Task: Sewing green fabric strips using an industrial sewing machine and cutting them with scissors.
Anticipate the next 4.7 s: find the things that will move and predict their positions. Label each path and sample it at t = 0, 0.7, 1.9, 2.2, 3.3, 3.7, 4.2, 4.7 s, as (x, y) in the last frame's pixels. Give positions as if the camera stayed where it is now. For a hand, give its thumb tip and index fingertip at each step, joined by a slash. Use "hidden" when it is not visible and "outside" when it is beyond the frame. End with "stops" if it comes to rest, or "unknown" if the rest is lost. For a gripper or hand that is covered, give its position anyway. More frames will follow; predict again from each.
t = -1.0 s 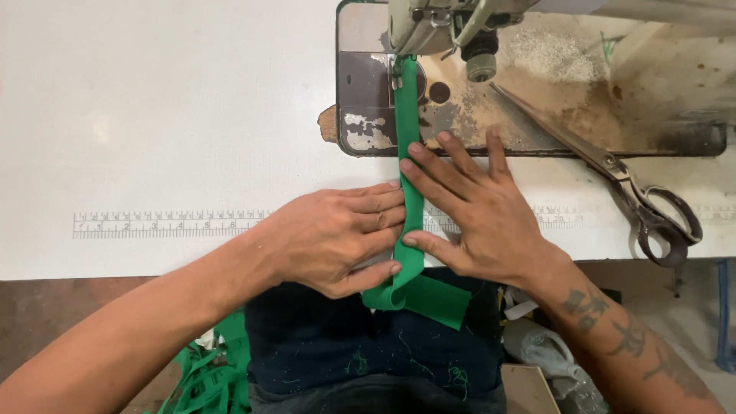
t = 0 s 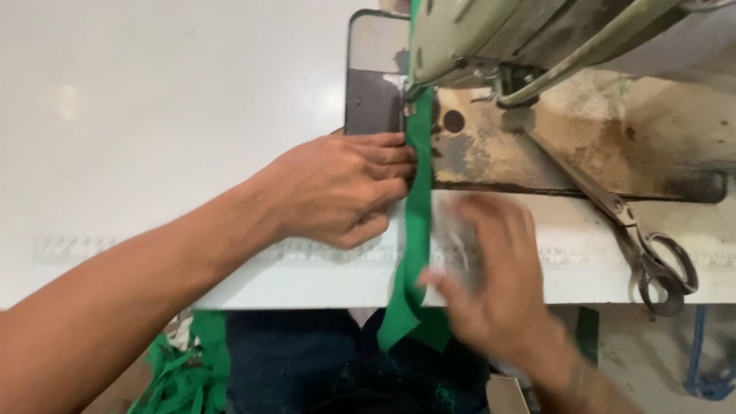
green fabric strip: (419, 213) (419, 265) (422, 256) (417, 231) (421, 230) (422, 207) (423, 220) (429, 248)
left hand: (389, 215)/(393, 193) (408, 331)/(383, 275) (414, 256)/(418, 206) (410, 267)/(414, 215) (394, 311)/(416, 257) (400, 269)/(411, 214) (414, 241)/(413, 192) (418, 317)/(419, 287)
right hand: (417, 254)/(435, 203) (441, 337)/(455, 288) (439, 331)/(450, 262) (421, 236)/(420, 178) (424, 264)/(415, 223) (436, 211)/(416, 178) (416, 276)/(452, 226) (433, 303)/(425, 249)

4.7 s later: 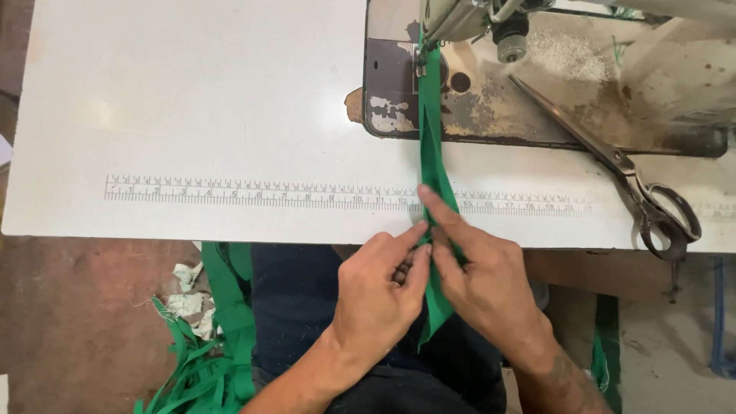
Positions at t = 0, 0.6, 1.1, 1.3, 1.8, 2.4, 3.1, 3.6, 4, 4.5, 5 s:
green fabric strip: (434, 186) (435, 194) (427, 180) (427, 177) (429, 162) (429, 164) (432, 193) (424, 207) (424, 209) (426, 188) (425, 162)
left hand: (425, 249)/(425, 221) (418, 198)/(430, 163) (414, 218)/(423, 177) (411, 223)/(421, 181) (404, 196)/(418, 159) (414, 155)/(417, 120) (428, 266)/(424, 236) (408, 232)/(425, 195) (409, 236)/(416, 200) (403, 225)/(417, 190) (403, 165)/(416, 143)
right hand: (438, 240)/(430, 189) (431, 250)/(419, 198) (428, 185)/(427, 125) (422, 198)/(419, 136) (433, 183)/(421, 126) (428, 221)/(456, 171) (432, 253)/(422, 215) (425, 371)/(393, 284) (422, 207)/(422, 144) (419, 216)/(417, 148) (429, 168)/(424, 105)

